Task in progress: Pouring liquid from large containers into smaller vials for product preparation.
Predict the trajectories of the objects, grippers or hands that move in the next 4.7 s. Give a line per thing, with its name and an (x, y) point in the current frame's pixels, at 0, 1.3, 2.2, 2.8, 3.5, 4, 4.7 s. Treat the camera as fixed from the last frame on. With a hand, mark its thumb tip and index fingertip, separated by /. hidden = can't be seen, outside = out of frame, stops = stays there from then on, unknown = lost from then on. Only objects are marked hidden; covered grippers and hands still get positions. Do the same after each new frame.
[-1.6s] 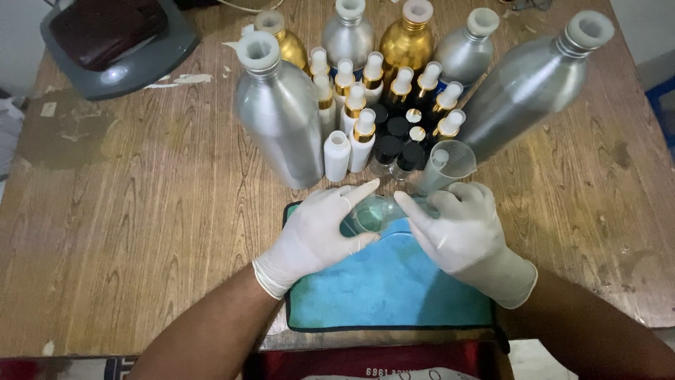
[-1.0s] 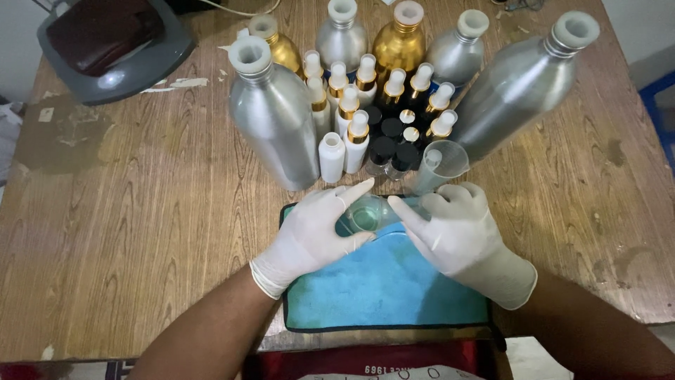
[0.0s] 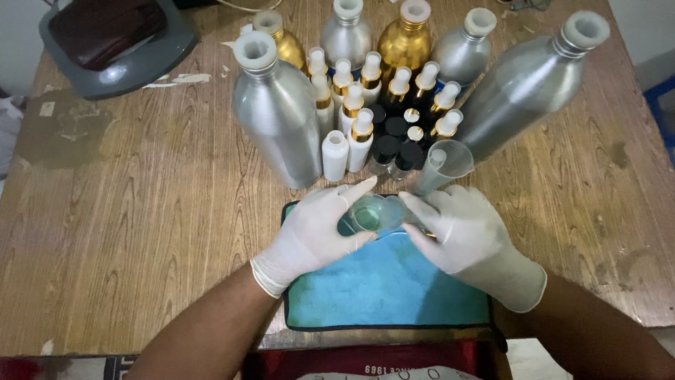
large silver aluminium bottle: (278, 121) (278, 121) (278, 121) (278, 121) (278, 121) (265, 121) (289, 185)
white plastic bottle stopper: (255, 49) (255, 49) (255, 49) (255, 49) (255, 49) (241, 64) (275, 140)
small clear measuring cup: (392, 212) (413, 201) stops
gold and white spray pump with tube: (427, 233) (429, 234) (423, 250) (422, 244) stops
left hand: (373, 238)/(372, 176) (373, 248)/(368, 173) (375, 249)/(365, 168) (332, 210)/(283, 158) (316, 147)/(207, 80) (310, 155)/(252, 94) (312, 230)/(300, 141)
right hand: (408, 227)/(403, 196) (414, 245)/(413, 206) (422, 261)/(416, 245) (442, 256)/(436, 236) (463, 213)/(459, 158) (452, 175)/(455, 139) (419, 193)/(427, 156)

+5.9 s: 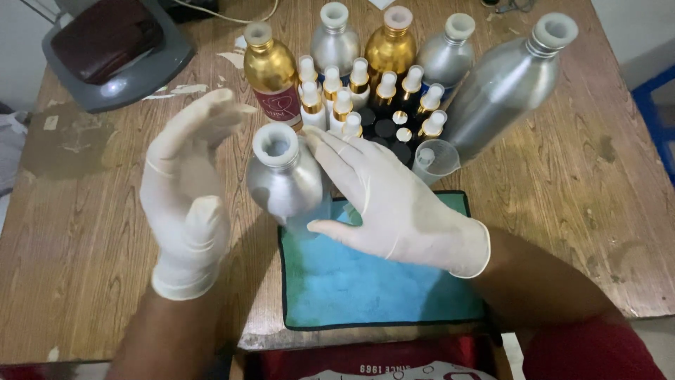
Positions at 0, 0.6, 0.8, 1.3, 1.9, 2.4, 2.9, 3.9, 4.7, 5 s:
large silver aluminium bottle: (287, 188) (292, 187) (292, 187) (291, 187) (293, 189) (293, 190) (294, 186) (311, 192) (315, 197) (315, 197)
white plastic bottle stopper: (275, 142) (281, 148) (278, 148) (276, 148) (278, 148) (277, 149) (279, 143) (296, 170) (376, 181) (419, 188)
left hand: (213, 204)/(191, 102) (260, 179)/(282, 116) (262, 170)/(283, 127) (278, 177)/(279, 123) (281, 178)/(283, 111) (283, 182)/(281, 107) (276, 174)/(283, 107) (309, 191)/(310, 143) (352, 218)/(388, 195) (355, 220)/(366, 190)
right hand: (316, 232)/(314, 129) (326, 224)/(317, 141) (327, 224)/(315, 141) (324, 223)/(314, 140) (326, 225)/(315, 142) (325, 221)/(316, 142) (325, 222)/(316, 140) (331, 224)/(339, 120) (370, 218)/(373, 170) (426, 216)/(424, 165)

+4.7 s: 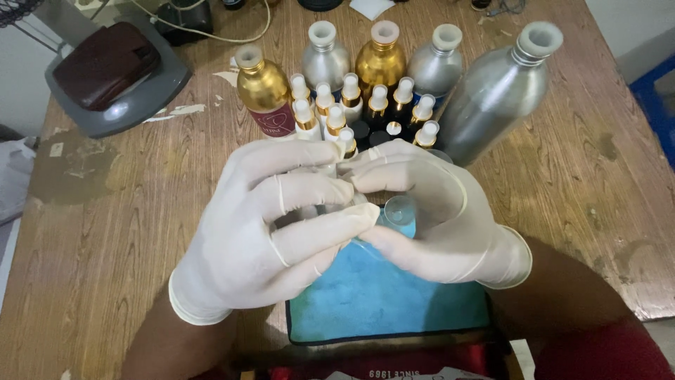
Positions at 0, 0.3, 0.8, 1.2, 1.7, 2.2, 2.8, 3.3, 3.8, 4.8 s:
large silver aluminium bottle: (298, 216) (298, 216) (298, 216) (279, 202) stops
white plastic bottle stopper: (356, 198) (399, 204) (461, 238) (430, 216) (422, 220) (423, 219) stops
left hand: (337, 234)/(368, 212) (340, 237)/(345, 209) (269, 218)/(204, 124) (299, 240)/(235, 142) (307, 251)/(271, 156) (307, 247)/(257, 150) (312, 245)/(268, 154) (312, 251)/(264, 154) (315, 249)/(267, 153) (314, 250)/(283, 161)
right hand: (356, 233)/(356, 187) (409, 229)/(403, 181) (461, 249)/(476, 235) (428, 224)/(434, 215) (421, 229)/(413, 213) (419, 228)/(416, 213) (418, 230)/(414, 207) (403, 234)/(400, 206) (397, 231)/(391, 199) (390, 225)/(389, 208)

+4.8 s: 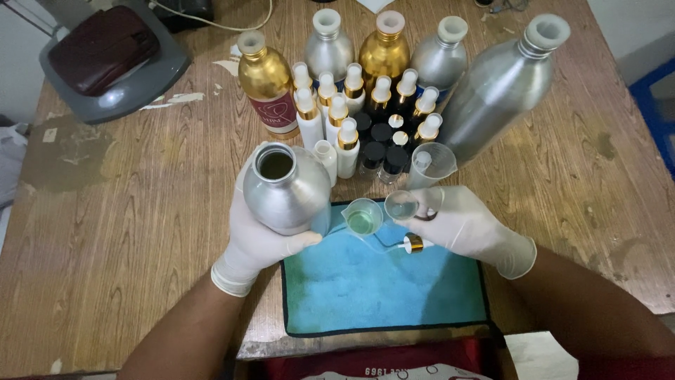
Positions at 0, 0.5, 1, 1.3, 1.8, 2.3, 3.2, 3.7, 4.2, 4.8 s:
large silver aluminium bottle: (288, 194) (282, 191) (295, 197) (307, 204) (312, 211) (314, 213) (305, 207) stops
small clear measuring cup: (401, 206) (407, 209) (411, 211) (412, 210) (416, 212) (415, 211) (411, 209) stops
left hand: (318, 244)/(288, 152) (315, 243)/(269, 150) (314, 253)/(270, 138) (320, 257)/(294, 146) (325, 259)/(322, 151) (327, 256)/(332, 160) (329, 246)/(336, 151) (330, 244)/(341, 152) (321, 245)/(337, 157) (318, 246)/(337, 157)
right hand: (394, 221)/(393, 203) (401, 224)/(398, 207) (406, 224)/(402, 213) (405, 227)/(403, 211) (409, 230)/(408, 211) (407, 230)/(405, 204) (401, 229)/(405, 208) (400, 229)/(407, 212) (401, 230)/(400, 209) (400, 230)/(405, 213)

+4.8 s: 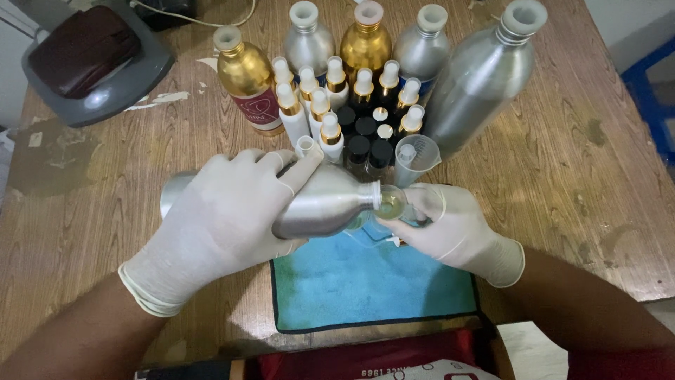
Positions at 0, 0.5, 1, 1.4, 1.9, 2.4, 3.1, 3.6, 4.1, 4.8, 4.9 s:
large silver aluminium bottle: (283, 202) (284, 201) (297, 201) (280, 191) (266, 185) (270, 187) (275, 188) stops
small clear measuring cup: (390, 203) (391, 202) (392, 202) (376, 202) (365, 205) (363, 205) (375, 209) (381, 203) (383, 208) stops
left hand: (298, 242)/(312, 152) (303, 240)/(314, 151) (310, 241)/(311, 149) (306, 233)/(265, 137) (302, 231)/(236, 138) (302, 230)/(260, 149) (305, 233)/(273, 149) (304, 235)/(270, 148) stops
right hand: (382, 224)/(388, 206) (382, 222)/(390, 206) (380, 221)/(387, 203) (383, 222)/(377, 202) (382, 221)/(381, 191) (380, 221)/(375, 192) (380, 228)/(370, 209) (381, 222)/(373, 203) (384, 224)/(381, 203) (399, 225)/(409, 217) (402, 224)/(410, 213)

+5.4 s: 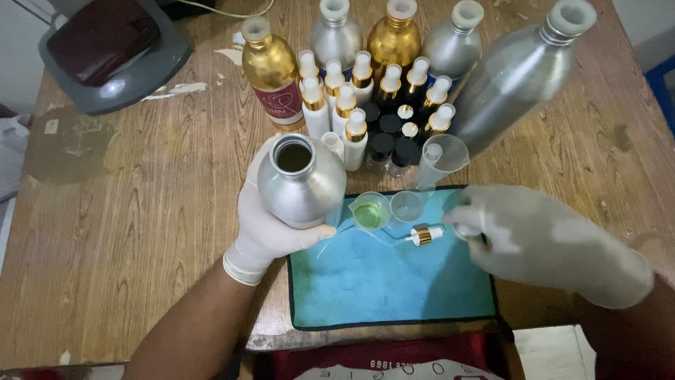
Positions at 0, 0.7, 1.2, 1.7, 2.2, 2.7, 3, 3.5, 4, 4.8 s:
large silver aluminium bottle: (302, 186) (296, 193) stops
white plastic bottle stopper: (466, 227) (314, 139) (281, 165) (284, 159) (284, 156) (288, 158) (286, 164) stops
left hand: (330, 237)/(293, 145) (327, 242)/(297, 147) (326, 246)/(303, 136) (325, 242)/(306, 137) (327, 240)/(303, 142) (327, 244)/(305, 153) (325, 248)/(301, 152) (324, 250)/(301, 161) (325, 246)/(304, 150) (328, 244)/(302, 129)
right hand: (477, 244)/(455, 227) (311, 165)/(323, 129) (305, 176)/(267, 157) (306, 171)/(276, 143) (300, 189)/(262, 100) (289, 188)/(272, 121) (311, 175)/(265, 100) (309, 179)/(270, 105) (291, 193)/(259, 113) (289, 198)/(274, 109)

